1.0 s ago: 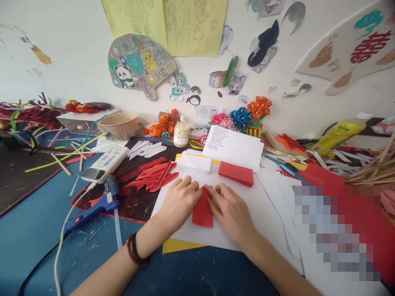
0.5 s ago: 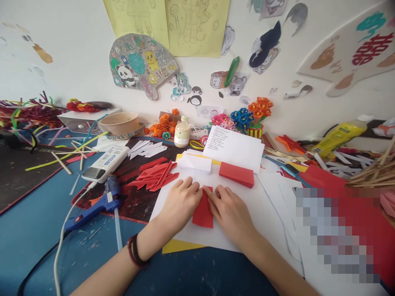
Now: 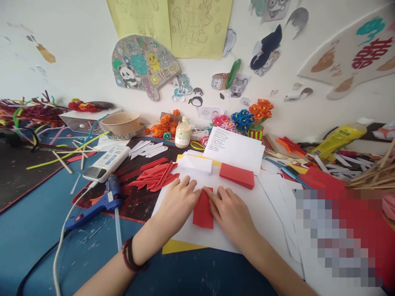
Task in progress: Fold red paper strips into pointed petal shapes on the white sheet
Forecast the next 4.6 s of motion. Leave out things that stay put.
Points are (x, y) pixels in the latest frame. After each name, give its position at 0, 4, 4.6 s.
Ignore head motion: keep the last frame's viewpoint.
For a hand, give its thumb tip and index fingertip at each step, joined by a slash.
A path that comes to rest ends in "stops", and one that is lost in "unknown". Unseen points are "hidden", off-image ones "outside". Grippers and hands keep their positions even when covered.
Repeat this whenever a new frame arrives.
red paper strip: (204, 210) (206, 209) (212, 211)
left hand: (195, 195)/(197, 195) (196, 201)/(200, 202) (203, 202)/(213, 193)
right hand: (212, 200)/(205, 187) (240, 249)/(230, 232) (220, 193)/(220, 195)

